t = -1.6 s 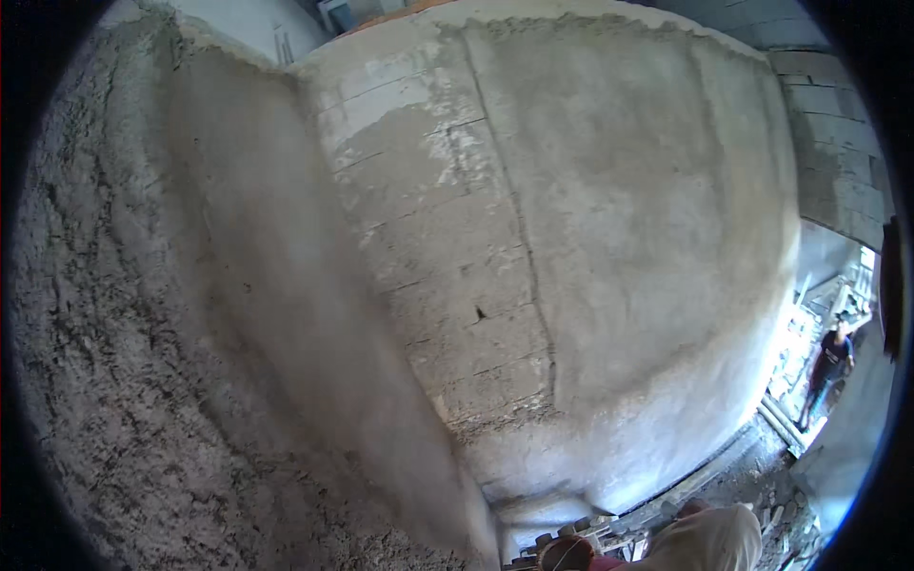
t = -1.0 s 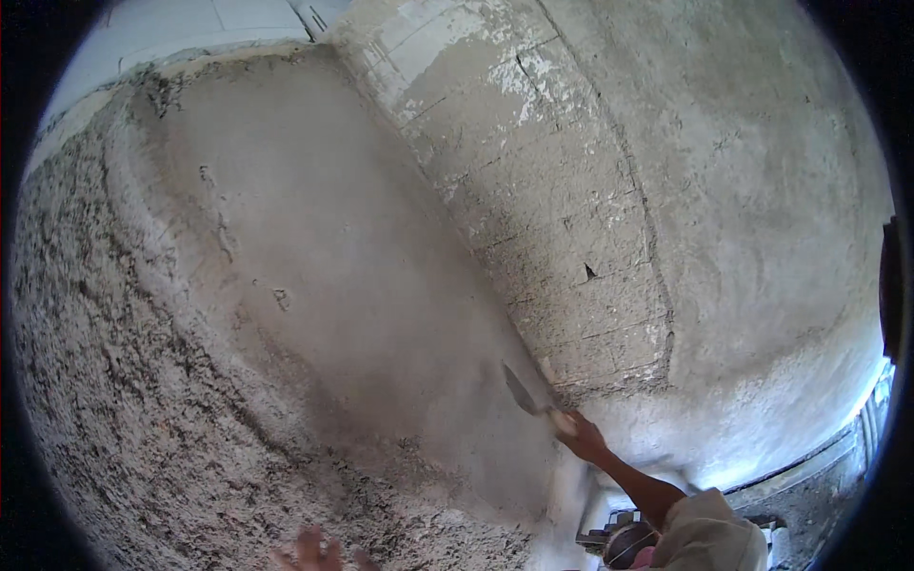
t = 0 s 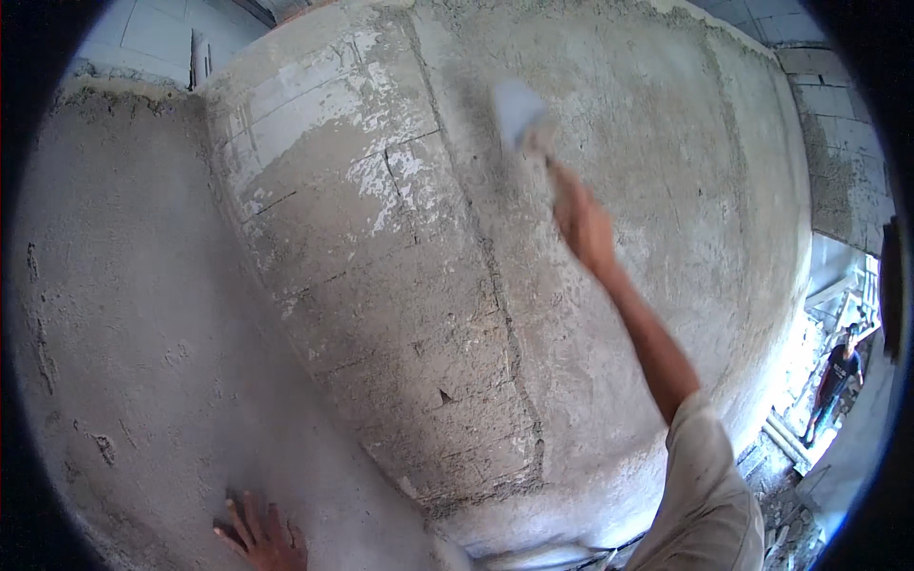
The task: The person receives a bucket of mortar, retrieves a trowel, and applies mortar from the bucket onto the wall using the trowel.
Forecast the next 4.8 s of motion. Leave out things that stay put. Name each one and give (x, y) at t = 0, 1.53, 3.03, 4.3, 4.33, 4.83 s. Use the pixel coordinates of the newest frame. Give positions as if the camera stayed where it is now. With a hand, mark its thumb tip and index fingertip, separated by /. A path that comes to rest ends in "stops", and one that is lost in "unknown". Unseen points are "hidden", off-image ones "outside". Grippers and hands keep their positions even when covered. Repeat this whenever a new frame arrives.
steel trowel with wooden handle: (526, 126) (587, 124) outside hidden hidden outside
left hand: (294, 529)/(269, 503) (297, 523)/(272, 494) outside outside stops
right hand: (560, 211)/(566, 176) (614, 173)/(613, 136) outside outside outside outside

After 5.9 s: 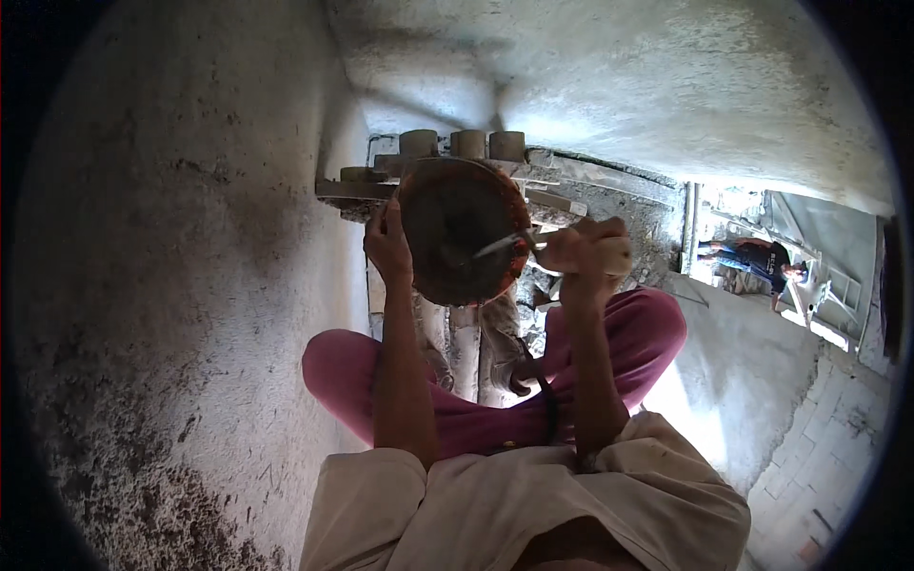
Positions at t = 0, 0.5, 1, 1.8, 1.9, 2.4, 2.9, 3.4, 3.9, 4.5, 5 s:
steel trowel with wooden handle: (511, 240) (488, 216) (466, 195) (481, 222) (474, 240) (502, 210) (520, 212) (507, 239) (533, 175) hidden hidden
orange mortar bucket: (460, 231) (483, 229) (457, 235) (478, 226) (459, 237) (455, 221) (488, 234) (467, 231) (470, 239) stops
left hand: (393, 202)/(393, 201) (415, 195)/(414, 194) (390, 206)/(389, 206) (412, 199)/(410, 198) (395, 210)/(394, 211) (388, 197)/(378, 204) (432, 209)/(431, 222) (397, 212)/(398, 228) (206, 533)/(149, 470) unknown
right hand: (565, 244)/(569, 236) (505, 229)/(529, 215) (498, 167)/(499, 169) (482, 222)/(497, 210) (486, 258)/(496, 243) (535, 234)/(525, 215) (549, 238)/(551, 219) (550, 250)/(549, 231) (608, 202)/(603, 164) unknown

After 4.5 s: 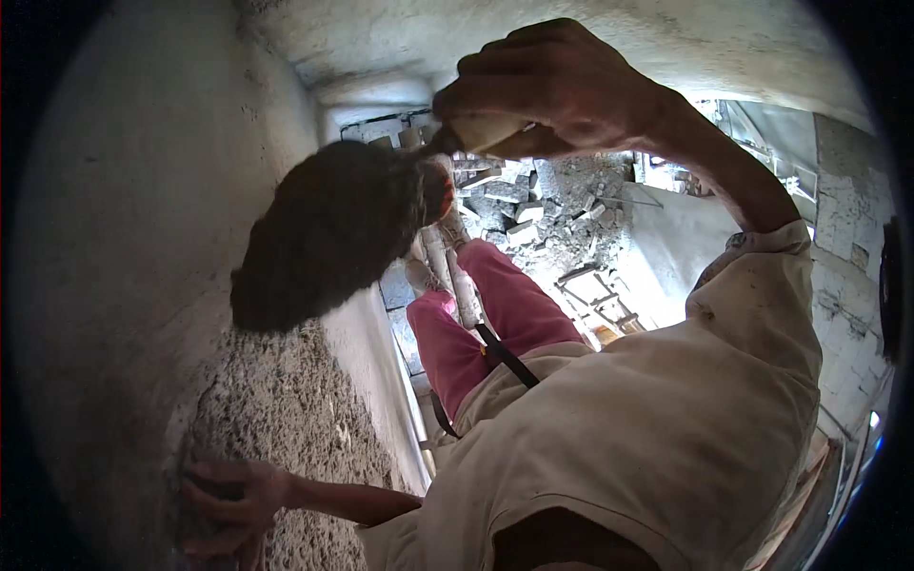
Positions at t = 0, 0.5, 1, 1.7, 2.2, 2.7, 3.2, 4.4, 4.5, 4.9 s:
steel trowel with wooden handle: (393, 186) (427, 152) (389, 151) outside (435, 175) (445, 191) (459, 177) (444, 193) (450, 191) (474, 166)
left hand: (186, 475)/(184, 496) (210, 432)/(197, 438) (204, 444)/(188, 460) (315, 378)/(291, 422) (493, 306)/(472, 322) (485, 311)/(467, 326) (493, 298)/(469, 314) (484, 307)/(477, 318) (483, 305)/(474, 318) (483, 297)/(459, 307)
right hand: (488, 158)/(446, 114) (528, 157)/(510, 111) (474, 128)/(440, 103) outside (455, 176)/(448, 169) (473, 191)/(465, 182) (501, 125)/(471, 124) (456, 202)/(449, 193) (467, 198)/(460, 189) (513, 153)/(497, 139)

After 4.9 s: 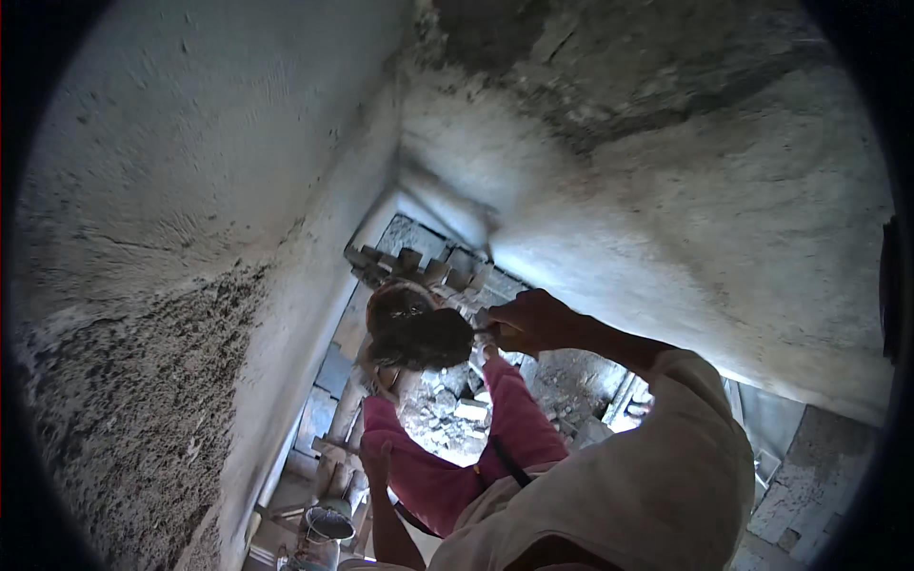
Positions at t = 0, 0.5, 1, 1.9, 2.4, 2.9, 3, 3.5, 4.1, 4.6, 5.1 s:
steel trowel with wooden handle: (457, 335) (662, 86) (459, 310) (446, 321) (530, 293) (566, 204) (514, 285) (416, 325) (436, 326) (432, 368) outside
left hand: (390, 442)/(364, 435) (426, 453)/(390, 441) (387, 441)/(364, 444) (378, 445)/(360, 439) (427, 455)/(395, 446) (381, 440)/(344, 437) (397, 432)/(364, 430) (368, 458)/(359, 459) (379, 442)/(370, 443) (424, 458)/(391, 451) (427, 455)/(389, 450)
right hand: (499, 347)/(495, 325) (688, 97)/(679, 86) (484, 326)/(483, 317) (472, 337)/(472, 322) (586, 286)/(566, 288) (608, 240)/(605, 222) (544, 305)/(543, 297) (427, 344)/(426, 335) (461, 345)/(459, 330) (503, 333)/(481, 308) outside

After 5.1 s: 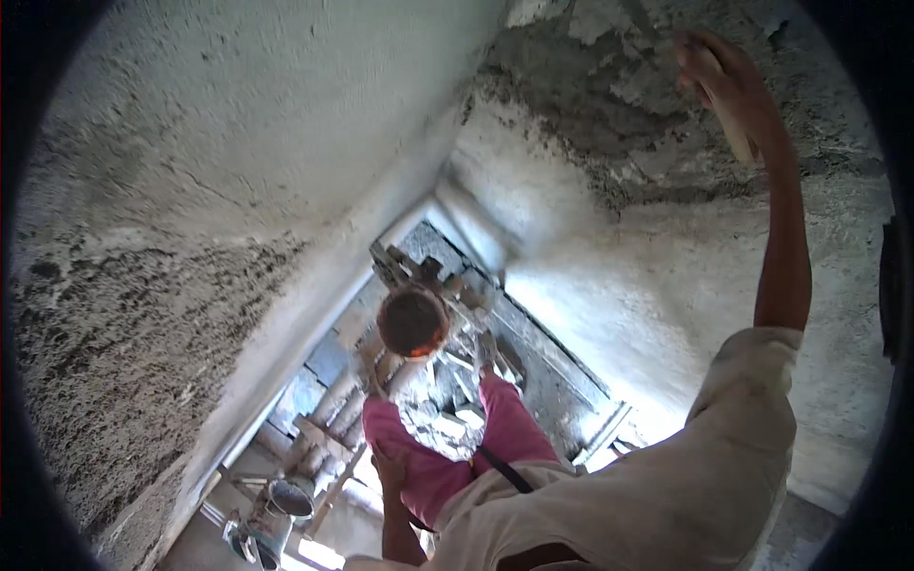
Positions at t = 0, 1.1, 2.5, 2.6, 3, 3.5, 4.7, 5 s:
steel trowel with wooden handle: (651, 29) (423, 337) (768, 207) (685, 241) (506, 403) (493, 394) (469, 401) (492, 383)
orange mortar bucket: (413, 323) (413, 323) (413, 323) (413, 323) (413, 323) (421, 335) (431, 386) (444, 376)
left hand: (407, 454)/(371, 441) (359, 442)/(352, 442) (394, 432)/(378, 417) (352, 410)/(334, 403) (384, 289)/(368, 269) (400, 342)/(392, 322) (407, 427)/(382, 395) (419, 416)/(399, 393)
right hand: (677, 65)/(670, 54) (424, 348)/(430, 338) (776, 252)/(773, 244) (700, 282)/(705, 268) (524, 433)/(528, 424) (503, 424)/(511, 415) (483, 414)/(480, 395) (519, 403)/(513, 382)

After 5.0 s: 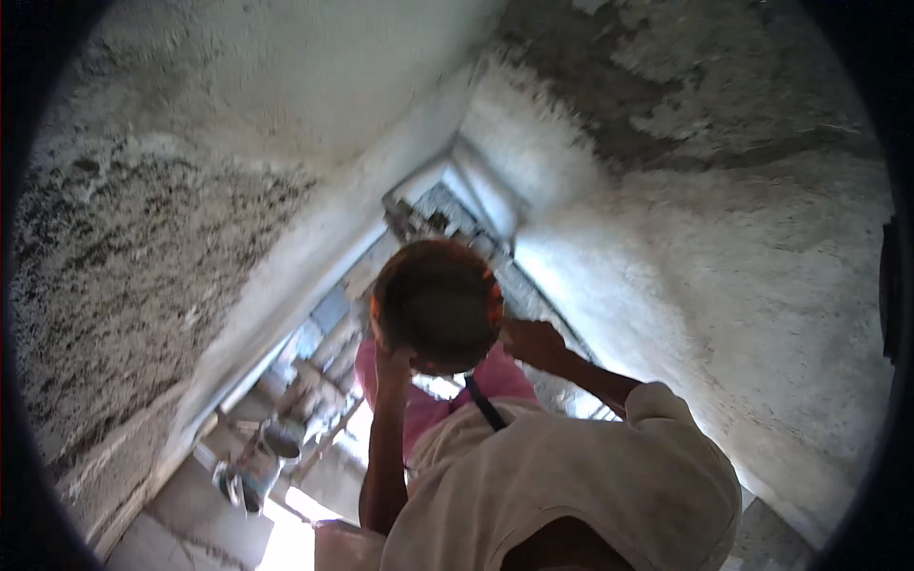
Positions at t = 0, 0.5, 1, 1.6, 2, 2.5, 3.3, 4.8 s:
steel trowel with wooden handle: (483, 323) (396, 413) hidden (491, 296) (494, 314) (454, 381) (578, 234) (762, 167)
orange mortar bucket: (436, 305) (382, 307) (339, 364) (438, 328) (456, 312) (411, 313) (433, 332) (463, 332)
left hand: (409, 347)/(394, 324) (367, 364)/(352, 349) (339, 413)/(319, 400) (425, 362)/(405, 334) (431, 348)/(415, 315) (398, 378)/(380, 350) (406, 367)/(387, 332) (421, 373)/(392, 332)
right hand: (506, 346)/(504, 326) (488, 405)/(453, 365) unknown

